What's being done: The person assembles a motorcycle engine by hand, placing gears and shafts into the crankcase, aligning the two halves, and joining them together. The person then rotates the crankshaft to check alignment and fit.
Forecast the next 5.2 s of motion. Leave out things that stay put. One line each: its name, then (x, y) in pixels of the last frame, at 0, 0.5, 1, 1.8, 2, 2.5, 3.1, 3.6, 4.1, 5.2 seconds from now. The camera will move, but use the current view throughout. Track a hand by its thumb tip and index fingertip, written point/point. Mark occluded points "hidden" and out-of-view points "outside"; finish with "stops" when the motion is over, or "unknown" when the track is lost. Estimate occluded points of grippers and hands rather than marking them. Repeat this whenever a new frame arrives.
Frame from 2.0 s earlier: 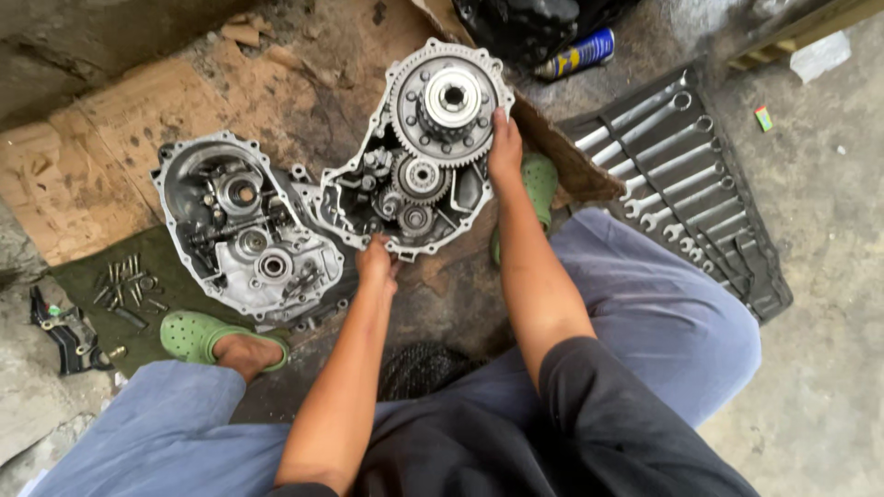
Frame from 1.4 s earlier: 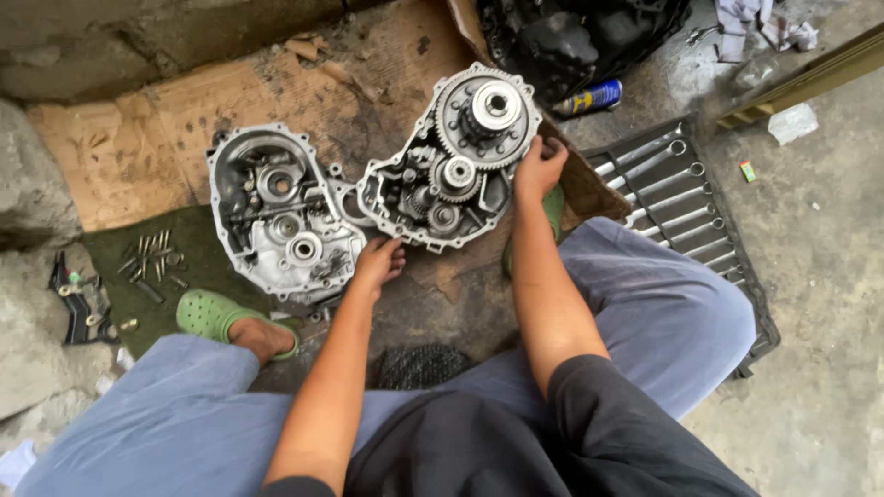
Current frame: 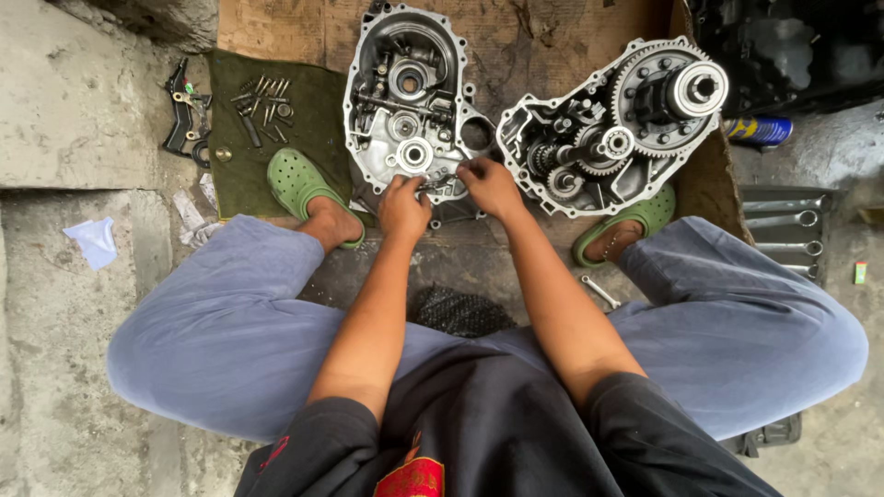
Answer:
empty aluminium crankcase half (bell housing): (410, 110) (410, 110) (410, 110) (410, 110) (410, 110) (410, 110) (405, 120) (412, 121) (403, 128) (399, 130)
left hand: (430, 186)/(428, 166) (428, 179)/(422, 172) (427, 181)/(423, 172) (426, 183)/(421, 174) (427, 187)/(420, 175) (356, 165)/(353, 160) (346, 152)/(338, 158) (354, 80)/(340, 91) (341, 88)/(333, 108) (333, 82)/(328, 105)
right hand: (451, 163)/(459, 160) (455, 159)/(462, 158) (458, 159)/(463, 160) (457, 150)/(455, 163) (475, 140)/(453, 163) (481, 168)/(493, 180) (490, 166)/(493, 180) (494, 166)/(501, 175) (475, 179)/(481, 200) (457, 161)/(487, 162)

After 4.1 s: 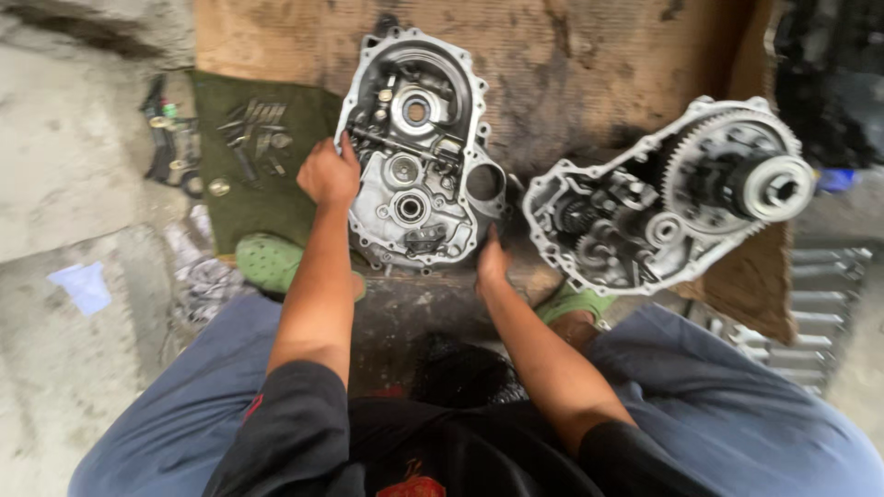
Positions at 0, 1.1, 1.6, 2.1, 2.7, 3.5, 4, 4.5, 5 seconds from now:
empty aluminium crankcase half (bell housing): (414, 155) (399, 153) (371, 152) (335, 166) (311, 150) (302, 138) (300, 121) (307, 129) (296, 140)
left hand: (343, 119)/(334, 139) (334, 113)/(329, 134) (298, 83)/(296, 97) (316, 166)/(262, 132) (390, 236)/(322, 166) (326, 241)/(258, 220) (299, 244)/(238, 221) (315, 261)/(277, 262) (320, 249)/(263, 248)
right hand: (493, 214)/(497, 227) (473, 189)/(507, 186) (463, 183)/(496, 183) (411, 141)/(419, 133) (385, 106)/(407, 110) (400, 134)/(393, 145) (382, 100)/(389, 87) outside outside/(355, 4)

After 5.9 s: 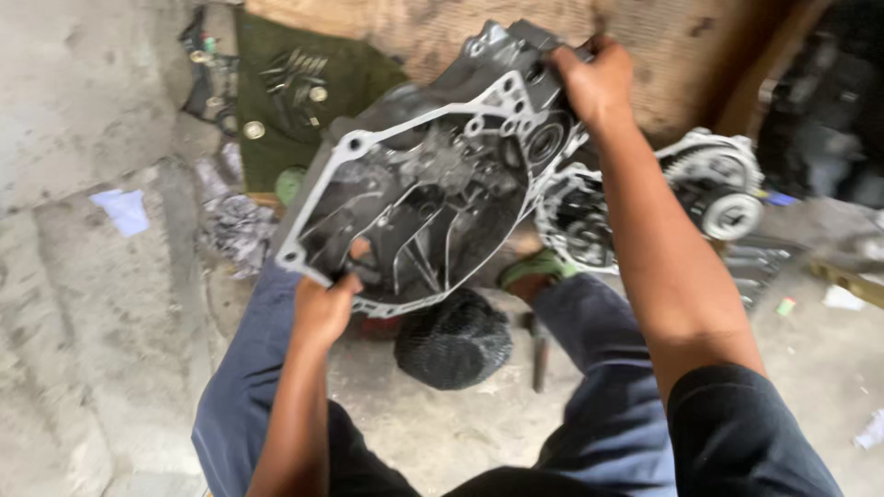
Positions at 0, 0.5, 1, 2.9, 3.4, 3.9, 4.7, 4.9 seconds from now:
empty aluminium crankcase half (bell housing): (428, 186) (582, 285) (691, 363) (595, 235) (585, 230) (601, 229) stops
left hand: (351, 279)/(354, 270) (441, 401)/(443, 371) (553, 425)/(552, 430) (505, 283)/(499, 288) (500, 273)/(497, 278) (497, 261)/(491, 266) (503, 245)/(493, 247) (501, 243)/(492, 246)
right hand: (553, 55)/(577, 52) (784, 163)/(842, 141) outside unknown

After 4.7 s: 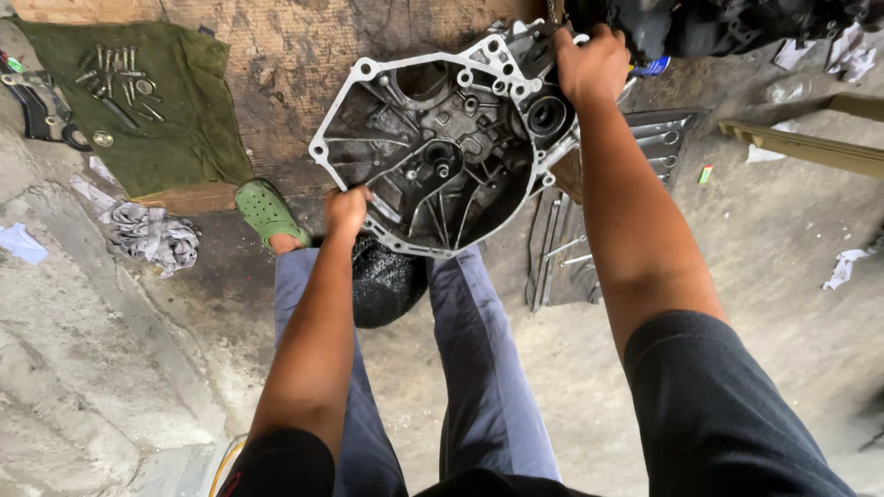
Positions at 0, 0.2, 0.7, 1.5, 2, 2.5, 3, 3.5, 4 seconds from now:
empty aluminium crankcase half (bell housing): (442, 145) (445, 144) (444, 148) (443, 158) (451, 156) (450, 146) (455, 144) (464, 139) (496, 99)
left hand: (366, 190)/(362, 194) (361, 189)/(360, 194) (362, 194)/(359, 198) (363, 200)/(362, 208) (364, 193)/(358, 203) (359, 195)/(347, 193) (341, 103)/(323, 118) (355, 86)/(336, 102) (319, 31)/(369, 36)
right hand: (562, 32)/(590, 35) (569, 30)/(590, 35) (568, 29)/(586, 40) (575, 41)/(595, 50) (576, 40)/(598, 45) (633, 53)/(644, 54) (626, 86)/(595, 71) (621, 67)/(594, 53) (594, 95)/(655, 110)

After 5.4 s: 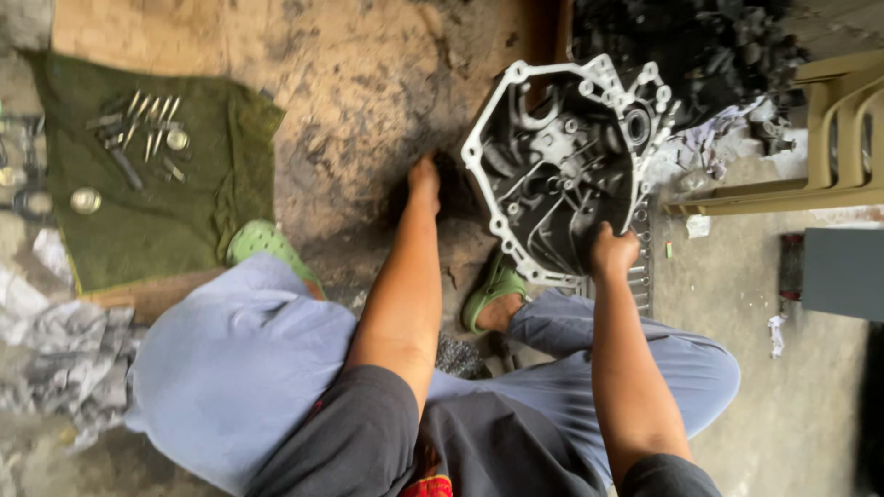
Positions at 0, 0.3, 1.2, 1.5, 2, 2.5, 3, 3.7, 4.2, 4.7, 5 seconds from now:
empty aluminium crankcase half (bell housing): (564, 166) (551, 168) (553, 153) (552, 179) (535, 198) (529, 201) (528, 203) (534, 189) (528, 182) (536, 186) (538, 183)
left hand: (430, 140)/(436, 144) (438, 141)/(446, 139) (453, 179)/(446, 197) (439, 194)/(434, 211) (596, 48)/outside (577, 88)/(544, 81) (524, 54)/(501, 59) (438, 93)/(417, 105) (392, 78)/(396, 105) (406, 96)/(426, 106) (376, 81)/(397, 85)
right hand: (604, 216)/(613, 217) (603, 214)/(613, 218) (612, 161)/(625, 161) (611, 190)/(625, 189) (607, 208)/(617, 209) (605, 212)/(616, 211) (597, 181)/(613, 181) (598, 223)/(637, 217) (614, 196)/(647, 182) (617, 186)/(646, 169) (615, 187)/(643, 170)

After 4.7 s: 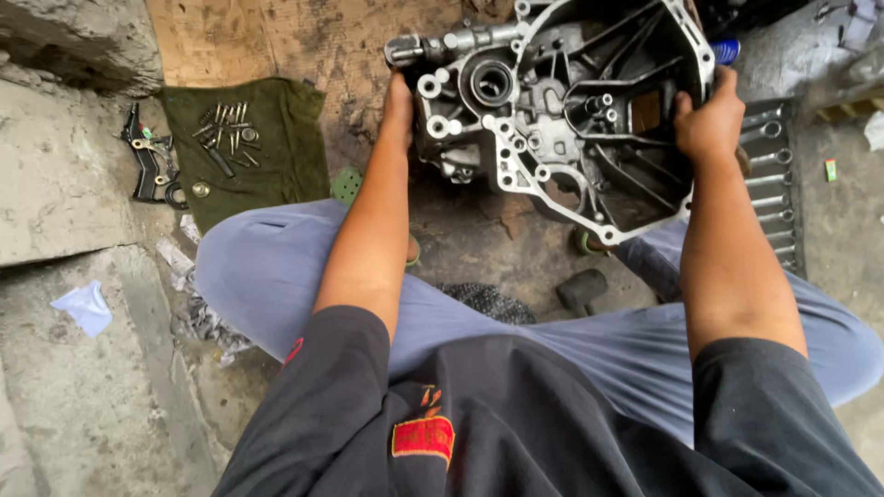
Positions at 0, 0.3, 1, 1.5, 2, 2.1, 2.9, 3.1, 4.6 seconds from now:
left hand: (404, 50)/(434, 55) (373, 43)/(401, 43) (379, 68)/(392, 58) (368, 78)/(386, 66) (369, 63)/(409, 57) (369, 61)/(404, 54) (378, 42)/(413, 38) (382, 43)/(422, 43) (402, 40)/(441, 50)
right hand: (678, 86)/(718, 54) (679, 89)/(717, 56) (676, 79)/(716, 42) (682, 76)/(717, 45) (687, 64)/(713, 53) (693, 61)/(713, 54) (694, 73)/(724, 63) (686, 80)/(723, 70) (475, 141)/(498, 74)

